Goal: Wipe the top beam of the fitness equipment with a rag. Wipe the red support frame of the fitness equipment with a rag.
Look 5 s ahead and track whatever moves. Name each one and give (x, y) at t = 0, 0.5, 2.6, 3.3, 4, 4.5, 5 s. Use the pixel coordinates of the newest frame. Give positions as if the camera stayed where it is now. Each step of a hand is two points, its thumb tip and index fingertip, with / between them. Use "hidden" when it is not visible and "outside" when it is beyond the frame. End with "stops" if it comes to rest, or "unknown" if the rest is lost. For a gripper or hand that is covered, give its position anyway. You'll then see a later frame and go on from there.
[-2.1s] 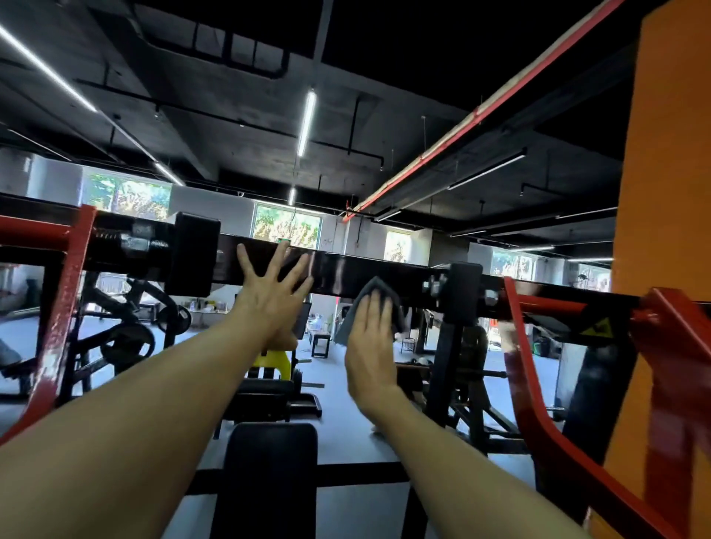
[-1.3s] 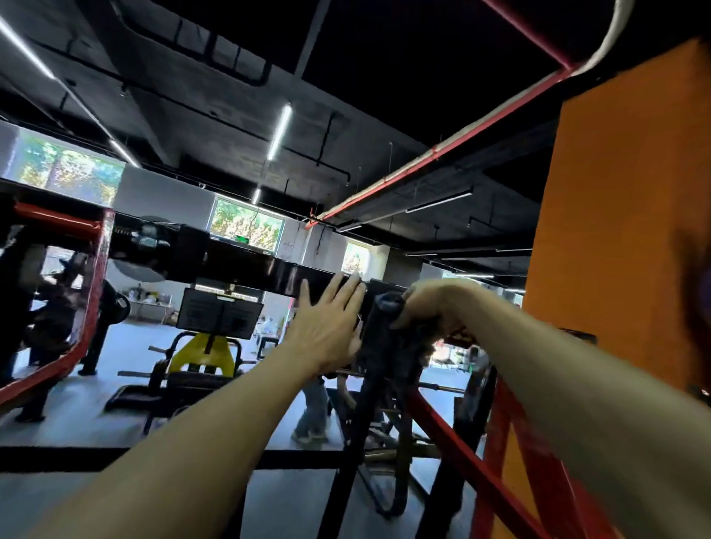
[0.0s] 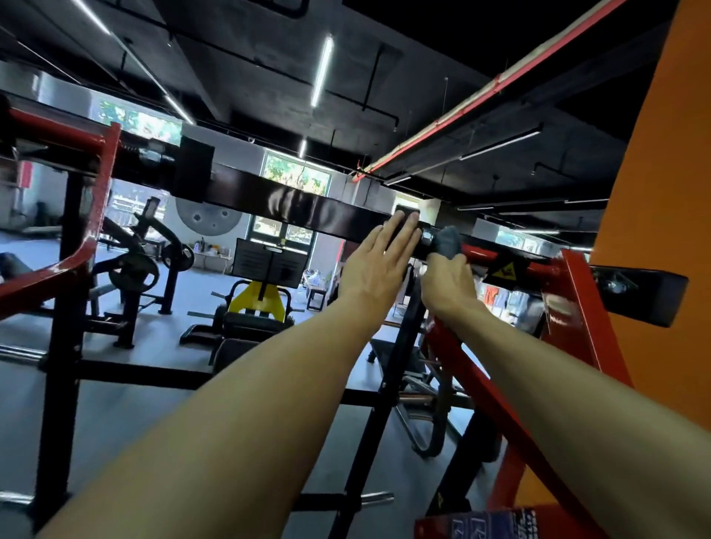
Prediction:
gray rag: (447, 244) (436, 320) (550, 271) (559, 385) outside outside outside
left hand: (393, 271)/(416, 220) (411, 293)/(425, 246) (519, 333)/(504, 269) (513, 332)/(509, 276) outside/(528, 457) outside outside
right hand: (433, 277)/(432, 274) (433, 360)/(414, 305) (546, 287)/(552, 254) (556, 396)/(562, 392) outside outside outside

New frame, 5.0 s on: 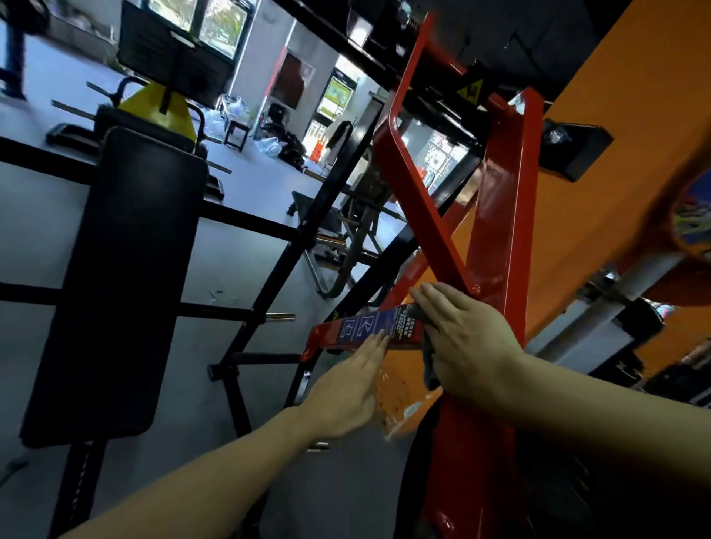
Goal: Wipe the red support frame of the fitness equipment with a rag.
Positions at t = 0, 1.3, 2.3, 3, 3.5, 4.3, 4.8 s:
gray rag: (429, 350) (370, 321) (326, 329) (304, 331) (336, 322) (426, 221) (363, 304)
left hand: (369, 388)/(386, 330) (356, 372)/(365, 319) (266, 368)/(284, 348) (277, 362)/(292, 345) (321, 333)/(325, 317) (361, 310)/(357, 295) (332, 317)/(330, 306)
right hand: (416, 325)/(393, 315) (368, 342)/(366, 308) (325, 343)/(323, 322) (304, 344)/(299, 327) (332, 345)/(332, 313) (415, 231)/(435, 201) (350, 320)/(357, 295)

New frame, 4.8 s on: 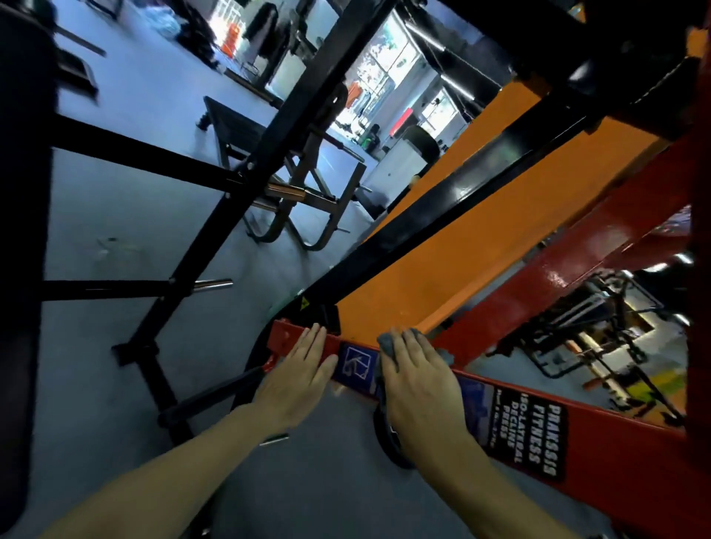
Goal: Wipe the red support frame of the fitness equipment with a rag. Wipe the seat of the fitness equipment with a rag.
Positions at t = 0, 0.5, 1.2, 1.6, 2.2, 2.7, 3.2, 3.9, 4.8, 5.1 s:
gray rag: (394, 347) (157, 385) hidden hidden outside outside outside outside (3, 26) (1, 103)
left hand: (333, 354)/(320, 325) (134, 320)/(155, 345) unknown
right hand: (377, 375)/(381, 328) (173, 344)/(117, 366) unknown

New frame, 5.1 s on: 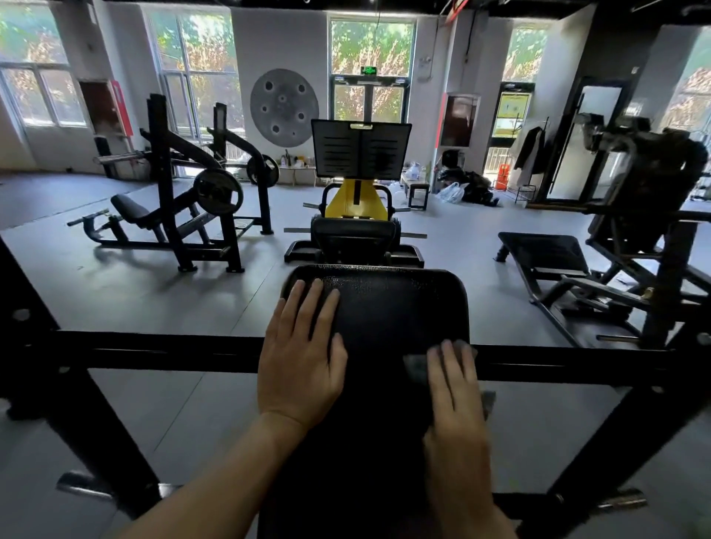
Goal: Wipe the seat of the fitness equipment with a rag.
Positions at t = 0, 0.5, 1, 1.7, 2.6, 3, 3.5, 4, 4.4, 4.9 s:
gray rag: (440, 376) (418, 371) (341, 274) (294, 329) (297, 379) (305, 415) (326, 416) (351, 327) (354, 374) (353, 309)
left hand: (334, 333)/(329, 289) (330, 327)/(327, 286) (327, 402)/(298, 349) (271, 409)/(271, 398) (250, 414)/(270, 421) (257, 410)/(268, 423) (265, 408)/(270, 426) (267, 405)/(272, 423) (265, 407)/(272, 422) (255, 410)/(269, 419)
right hand: (450, 411)/(437, 353) (414, 408)/(404, 365) (361, 272)/(354, 258) (295, 327)/(293, 312) (285, 404)/(278, 390) (302, 428)/(309, 381) (316, 377)/(297, 367) (325, 347)/(341, 306) (320, 384)/(334, 350) (311, 298)/(325, 266)

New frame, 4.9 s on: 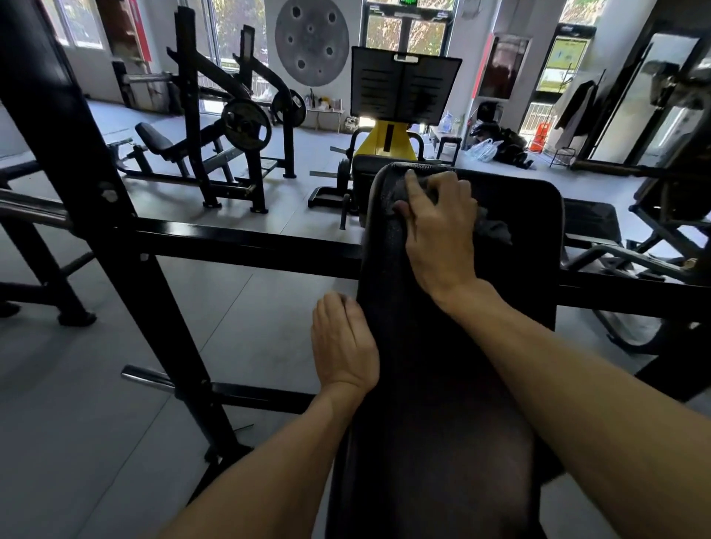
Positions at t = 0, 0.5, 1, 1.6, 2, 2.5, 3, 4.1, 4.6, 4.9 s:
gray rag: (447, 213) (417, 294) (367, 415) (418, 341) (447, 400) (497, 344) (515, 293) outside (510, 448) outside
left hand: (346, 301)/(354, 313) (314, 322)/(342, 337) (303, 343)/(327, 336) (382, 277)/(393, 240) (414, 293)/(402, 247) (427, 330)/(403, 278) (440, 415)/(429, 358) (443, 414)/(442, 364) (442, 424)/(439, 371) (403, 489)/(406, 437)
right hand: (405, 198)/(420, 169) (388, 293)/(373, 259) (342, 447)/(320, 434) (411, 352)/(392, 335) (457, 424)/(430, 398) (508, 378)/(479, 339) (532, 320)/(515, 287) outside (500, 476)/(487, 437) outside

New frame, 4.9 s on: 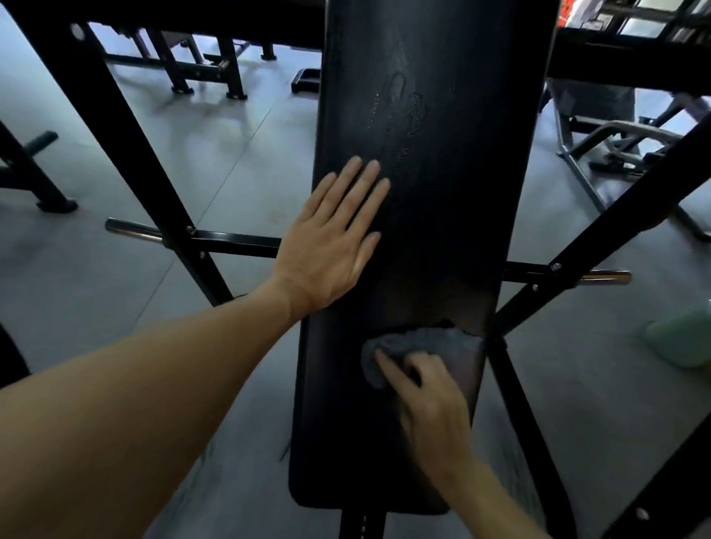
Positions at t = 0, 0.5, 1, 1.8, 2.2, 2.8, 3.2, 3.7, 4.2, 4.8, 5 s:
gray rag: (420, 350) (403, 296) (361, 198) (330, 355) (342, 301) (315, 392) (292, 423) (339, 468) (368, 490) (411, 368) (401, 464)
left hand: (375, 227)/(379, 176) (345, 300)/(333, 251) (327, 355)/(300, 306) (282, 442)/(277, 389) (278, 458)/(276, 401) (268, 463)/(278, 411) (256, 487)/(273, 448) (265, 467)/(269, 416) (312, 438)/(343, 388) (377, 368)/(370, 316) (393, 422)/(386, 361)
right hand: (414, 379)/(386, 346) (394, 329)/(371, 299) (341, 226)/(319, 195) (322, 400)/(297, 369) (351, 333)/(315, 300) (311, 428)/(289, 406) (292, 476)/(283, 462) (364, 491)/(339, 482) (386, 538)/(369, 533) (389, 426)/(393, 405) (390, 525)/(391, 503)

